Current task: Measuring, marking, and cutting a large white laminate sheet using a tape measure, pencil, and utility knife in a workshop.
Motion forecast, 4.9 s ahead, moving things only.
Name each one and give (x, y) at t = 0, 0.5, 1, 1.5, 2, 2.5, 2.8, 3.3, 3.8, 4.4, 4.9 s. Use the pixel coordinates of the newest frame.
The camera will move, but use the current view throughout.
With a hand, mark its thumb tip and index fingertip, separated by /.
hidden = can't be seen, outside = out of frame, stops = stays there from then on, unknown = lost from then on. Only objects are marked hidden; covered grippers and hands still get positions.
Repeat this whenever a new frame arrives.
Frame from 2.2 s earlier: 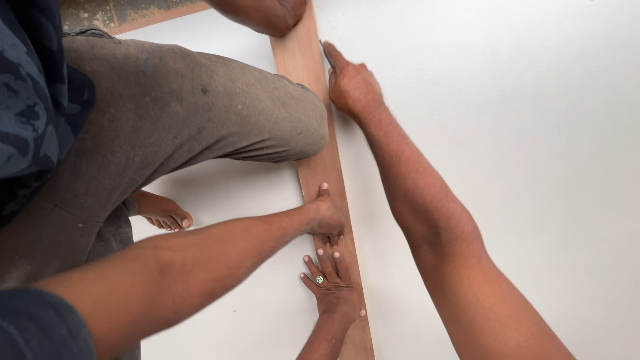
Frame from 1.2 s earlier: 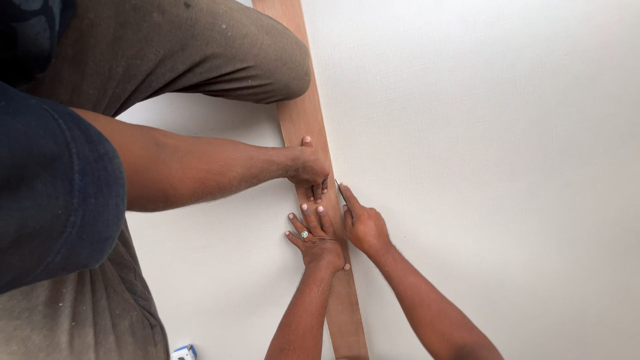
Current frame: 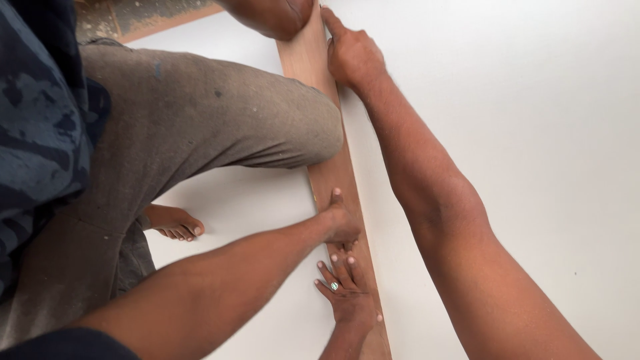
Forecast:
green utility knife: (326, 24) (347, 161) (376, 297) (392, 288) (381, 303) outside outside (391, 321) outside outside outside
long wooden straightedge plank: (332, 180) (324, 171) (342, 240) (346, 252) (348, 268) (362, 315) (363, 314) (364, 309) (371, 347) outside outside
left hand: (308, 213)/(354, 221) (371, 310)/(339, 250) (376, 315)/(340, 248) outside/(376, 348) outside/(376, 346) outside/(376, 345) outside/(378, 345) outside/(380, 346) outside/(375, 349) outside outside
right hand: (334, 41)/(330, 10) (354, 178)/(350, 147) (384, 312)/(379, 283) (391, 291)/(388, 263) (386, 313)/(381, 285) outside outside (395, 332)/(391, 304) outside outside outside

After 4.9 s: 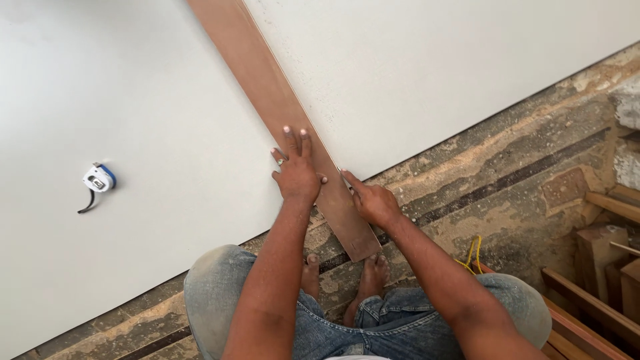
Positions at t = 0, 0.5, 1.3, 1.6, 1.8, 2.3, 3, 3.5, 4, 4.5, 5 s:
green utility knife: (348, 184) (355, 187) (361, 202) (360, 203) (383, 180) (387, 180) (367, 187) (355, 197) stops
long wooden straightedge plank: (268, 90) (271, 89) (271, 90) (272, 94) (271, 88) (270, 93) (267, 94) (277, 103) (277, 100) (273, 97) (271, 93)
left hand: (325, 181)/(304, 129) (326, 180)/(305, 126) (325, 178)/(305, 124) (325, 177)/(305, 123) (325, 179)/(304, 125) (322, 180)/(301, 127) (326, 183)/(310, 149) (339, 195)/(314, 152) stops
right hand: (354, 192)/(344, 169) (361, 195)/(350, 172) (367, 206)/(359, 186) (364, 204)/(359, 182) (381, 187)/(382, 178) (374, 182)/(378, 179) (365, 190)/(366, 188) (358, 202)/(347, 184) (360, 203)/(351, 185) stops

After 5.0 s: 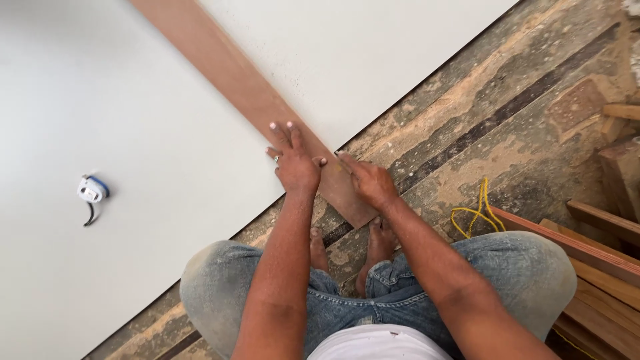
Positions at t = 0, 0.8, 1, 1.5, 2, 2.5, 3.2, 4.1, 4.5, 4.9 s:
green utility knife: (345, 164) (345, 172) (345, 178) (345, 191) (345, 191) (345, 191) (345, 191) (345, 191) (334, 192) (345, 172)
long wooden straightedge plank: (230, 72) (229, 74) (195, 40) outside (180, 11) (182, 1) (186, 3) (202, 12) (252, 78) (217, 24)
white laminate piece: (350, 45) (350, 45) (350, 45) (350, 45) outside hidden hidden hidden hidden hidden
left hand: (324, 163)/(289, 124) (323, 167)/(289, 127) (322, 163)/(288, 123) (314, 157)/(279, 116) (319, 161)/(284, 118) (318, 161)/(287, 117) (321, 162)/(287, 118) (326, 160)/(290, 116) (310, 156)/(287, 125) (290, 133)/(257, 124)
right hand: (350, 173)/(338, 156) (351, 175)/(339, 157) (349, 183)/(355, 173) (442, 53)/(446, 54) outside (479, 63)/(493, 47) (539, 65)/(570, 40) (405, 84)/(424, 69) (337, 206)/(345, 178) (333, 191)/(355, 163)

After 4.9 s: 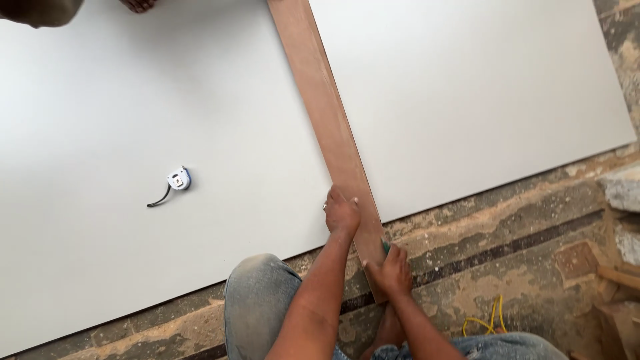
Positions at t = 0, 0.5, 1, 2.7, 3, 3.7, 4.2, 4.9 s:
green utility knife: (386, 249) (392, 249) (435, 288) hidden (625, 355) (503, 222) (546, 234) (476, 250)
long wooden straightedge plank: (328, 115) (335, 112) (374, 88) (636, 284) (597, 277) stops
white laminate piece: (470, 75) (470, 75) (470, 75) (470, 75) (577, 100) (358, 342) hidden (227, 169)
left hand: (355, 201)/(333, 185) (353, 168)/(334, 171) (383, 134)/(380, 147) (435, 221)/(420, 225) (412, 196)/(413, 206) (338, 244)/(343, 240) (202, 190)/(212, 192) (230, 201)/(234, 199)
right hand: (369, 262)/(395, 245) (377, 279)/(402, 242) (408, 316)/(449, 280) outside (615, 323)/(632, 308) (554, 188)/(524, 183) (535, 203)/(562, 193) (467, 214)/(456, 212)

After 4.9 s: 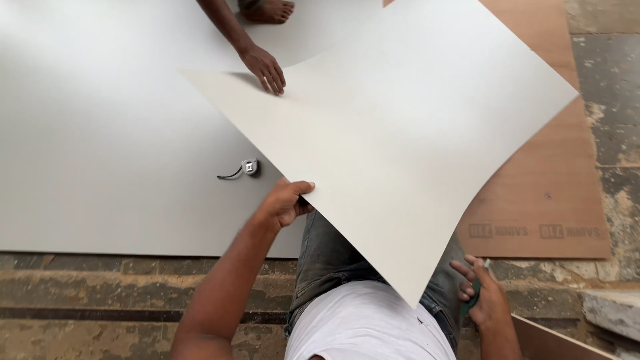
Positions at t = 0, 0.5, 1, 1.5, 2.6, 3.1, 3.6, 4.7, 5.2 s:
green utility knife: (474, 292) (407, 226) (352, 201) (363, 219) (466, 184) (471, 185) (520, 174) (484, 183) (479, 182)
white laminate piece: (395, 135) (349, 108) (283, 110) (285, 95) (350, 93) (360, 90) (360, 84) (309, 102) (309, 102)
blue and white tape measure: (250, 167) (260, 194) (270, 220) (281, 247) hidden hidden hidden (297, 189) (444, 145)
left hand: (311, 180)/(310, 182) (229, 150)/(244, 160) (265, 167)/(273, 171) (276, 234)/(278, 231) (338, 215)/(318, 201) (332, 208)/(308, 199) (323, 208)/(298, 200) (307, 176)/(301, 182) (364, 130)/(414, 123)
right hand: (475, 260)/(465, 259) (404, 200)/(411, 205) (346, 181)/(353, 185) (351, 210)/(349, 213) (467, 190)/(469, 178) (476, 185)/(478, 175) (514, 178)/(523, 175) (467, 182)/(481, 176) (433, 151)/(443, 136)

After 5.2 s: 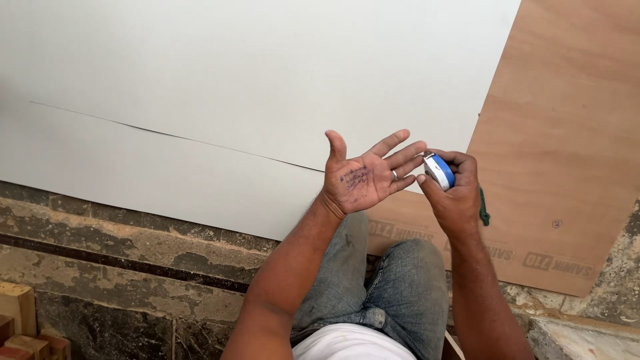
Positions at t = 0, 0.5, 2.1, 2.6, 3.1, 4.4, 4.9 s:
blue and white tape measure: (438, 171) (433, 199) (467, 218) (446, 204) (439, 188) (462, 193) (471, 193)
left hand: (325, 132)/(405, 131) (322, 149)/(403, 154) (225, 145)/(225, 145) (242, 146)/(240, 146) (304, 150)/(287, 145) (424, 223)/(435, 197) (433, 226)/(453, 201)
right hand: (420, 175)/(443, 156) (408, 204)/(440, 185) (485, 208)/(487, 204) (448, 200)/(451, 197) (437, 190)/(440, 185) (457, 196)/(463, 194) (474, 187)/(477, 184)

